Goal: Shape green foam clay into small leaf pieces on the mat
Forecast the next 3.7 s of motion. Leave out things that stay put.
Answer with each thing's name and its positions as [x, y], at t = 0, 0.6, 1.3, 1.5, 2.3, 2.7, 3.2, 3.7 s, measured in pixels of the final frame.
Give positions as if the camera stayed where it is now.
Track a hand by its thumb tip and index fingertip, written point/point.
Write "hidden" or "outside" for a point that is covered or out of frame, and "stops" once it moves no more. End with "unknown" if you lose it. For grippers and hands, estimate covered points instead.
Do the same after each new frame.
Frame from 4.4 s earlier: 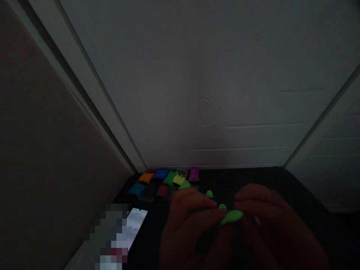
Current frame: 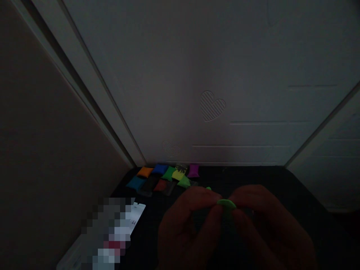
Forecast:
green clay leaf: [227, 203] [226, 199] [232, 199] [230, 200] [236, 202] [228, 198] [223, 197] [222, 202]
left hand: [216, 208]/[221, 205] [216, 206]/[220, 203] [220, 207]/[224, 201] [218, 205]/[222, 196] [219, 208]/[228, 204] [219, 206]/[228, 196] [214, 204]/[221, 198] [215, 210]/[222, 199]
right hand: [235, 215]/[232, 207] [231, 208]/[227, 198] [239, 207]/[241, 192] [236, 210]/[239, 195] [237, 209]/[242, 190] [231, 207]/[230, 194] [232, 213]/[228, 198] [228, 209]/[225, 199]

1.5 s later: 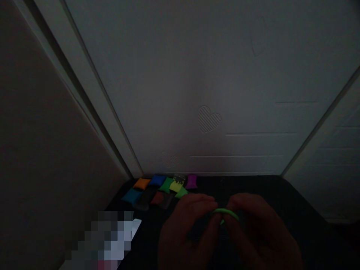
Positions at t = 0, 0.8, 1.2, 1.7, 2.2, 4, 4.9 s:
green clay leaf: [226, 212] [231, 215] [224, 210] [220, 210] [219, 214] [236, 260] [208, 222]
left hand: [215, 218]/[219, 208] [216, 221]/[224, 217] [216, 219]/[224, 208] [212, 216]/[217, 210] [212, 223]/[219, 212] [216, 258]/[222, 247] [208, 224]/[209, 219]
right hand: [232, 222]/[233, 207] [233, 222]/[236, 203] [227, 219]/[226, 207] [228, 226]/[224, 210] [225, 222]/[221, 211] [242, 259]/[239, 251] [226, 217]/[221, 212]

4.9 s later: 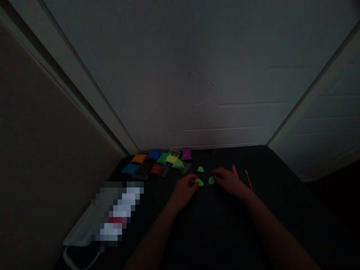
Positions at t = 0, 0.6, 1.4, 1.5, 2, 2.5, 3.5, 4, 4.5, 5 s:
green clay leaf: [199, 182] [200, 183] [201, 182] [202, 182] [201, 177] [204, 151] [204, 162] [200, 161] stops
left hand: [198, 183]/[200, 180] [200, 186]/[201, 180] [199, 183]/[199, 180] [200, 184]/[200, 181] [201, 178]/[201, 177] [197, 160]/[196, 152] [192, 169]/[196, 161] [190, 164]/[190, 158] [190, 166]/[192, 159] [192, 167]/[194, 157]
right hand: [214, 178]/[211, 175] [215, 180]/[211, 178] [207, 185]/[206, 181] [208, 185]/[206, 182] [207, 178]/[205, 175] [208, 159]/[204, 155] [204, 171]/[198, 164] [204, 170]/[198, 163] [204, 169]/[197, 163] [203, 170]/[198, 166]

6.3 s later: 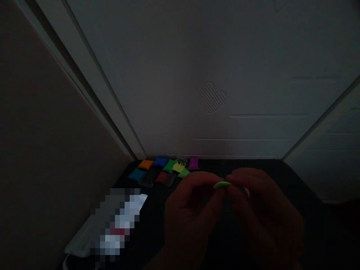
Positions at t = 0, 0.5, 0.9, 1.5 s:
left hand: [222, 191]/[221, 183] [220, 195]/[225, 185] [219, 193]/[223, 185] [214, 197]/[219, 184]

